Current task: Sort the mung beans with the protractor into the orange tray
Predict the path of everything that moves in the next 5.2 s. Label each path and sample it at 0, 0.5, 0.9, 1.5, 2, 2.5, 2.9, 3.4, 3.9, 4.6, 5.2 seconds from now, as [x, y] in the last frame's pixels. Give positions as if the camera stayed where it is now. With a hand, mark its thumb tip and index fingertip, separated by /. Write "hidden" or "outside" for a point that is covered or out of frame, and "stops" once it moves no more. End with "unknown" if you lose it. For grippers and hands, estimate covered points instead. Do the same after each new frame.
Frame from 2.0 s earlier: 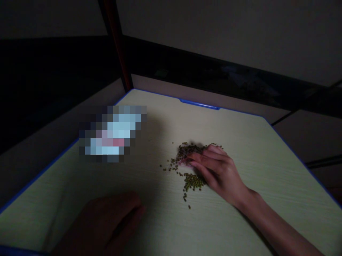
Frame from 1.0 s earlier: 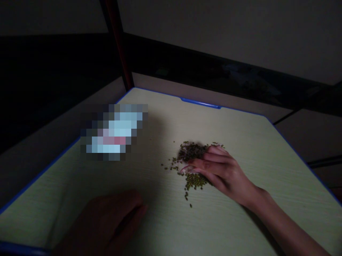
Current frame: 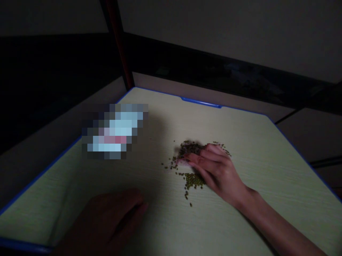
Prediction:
clear plastic protractor: [185, 163] [186, 165] [184, 168] [183, 162] [183, 166] [182, 166] [180, 164] [179, 167] [179, 170] [176, 175] [183, 191]
small pile of green mung beans: [194, 180] [194, 180] [194, 180] [194, 180] [194, 180] [194, 180] [194, 180] [194, 180] [194, 180] [194, 180] [194, 198]
left hand: [145, 210]/[139, 214] [145, 209]/[138, 217] [142, 208]/[138, 211] [144, 209]/[139, 215] [143, 210]/[139, 217] [142, 212]/[136, 221] [143, 211]/[140, 216] [145, 209]/[139, 218] [144, 210]/[137, 222] [143, 209]/[138, 220] [145, 204]/[139, 218]
right hand: [192, 163]/[182, 158] [194, 167]/[185, 163] [191, 169]/[183, 165] [190, 162]/[180, 159] [190, 165]/[180, 162] [188, 166]/[178, 163] [185, 164]/[175, 162] [188, 167]/[176, 165] [186, 168]/[175, 165] [185, 175]/[174, 173] [197, 194]/[184, 191]

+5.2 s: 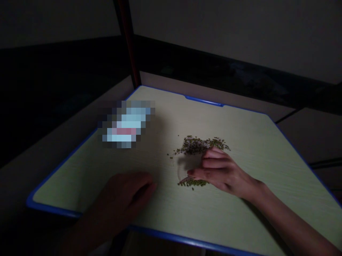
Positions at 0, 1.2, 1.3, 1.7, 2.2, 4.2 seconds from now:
clear plastic protractor: [186, 175] [212, 188] [217, 189] [232, 195] [210, 175] [226, 165]
orange tray: hidden outside outside outside outside [224, 241]
small pile of green mung beans: [195, 183] [218, 180] [222, 180] [231, 184] hidden [230, 184]
left hand: [153, 185]/[147, 197] [158, 183]/[146, 192] [157, 183]/[147, 191] [158, 182]/[148, 188] [158, 183]/[147, 189] outside
right hand: [198, 177]/[186, 175] [217, 180]/[214, 171] [223, 181]/[219, 172] [237, 186]/[234, 177] [218, 170]/[216, 159] [246, 174]/[222, 165]

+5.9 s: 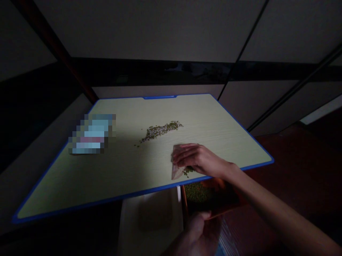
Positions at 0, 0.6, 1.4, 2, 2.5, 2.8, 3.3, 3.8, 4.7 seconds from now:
clear plastic protractor: [177, 164] [197, 160] [193, 131] [198, 146] [205, 163] [206, 162] [233, 154] [209, 163] [186, 167]
small pile of green mung beans: [188, 170] [200, 168] [203, 160] [203, 161] [207, 173] [205, 187] hidden hidden hidden
right hand: [182, 164]/[173, 175] [202, 164]/[195, 169] [203, 130]/[193, 130] [199, 145]/[191, 142] [204, 161]/[195, 159] [208, 160]/[198, 156] [235, 153]/[226, 147] [211, 163]/[202, 157] [185, 161]/[175, 161]

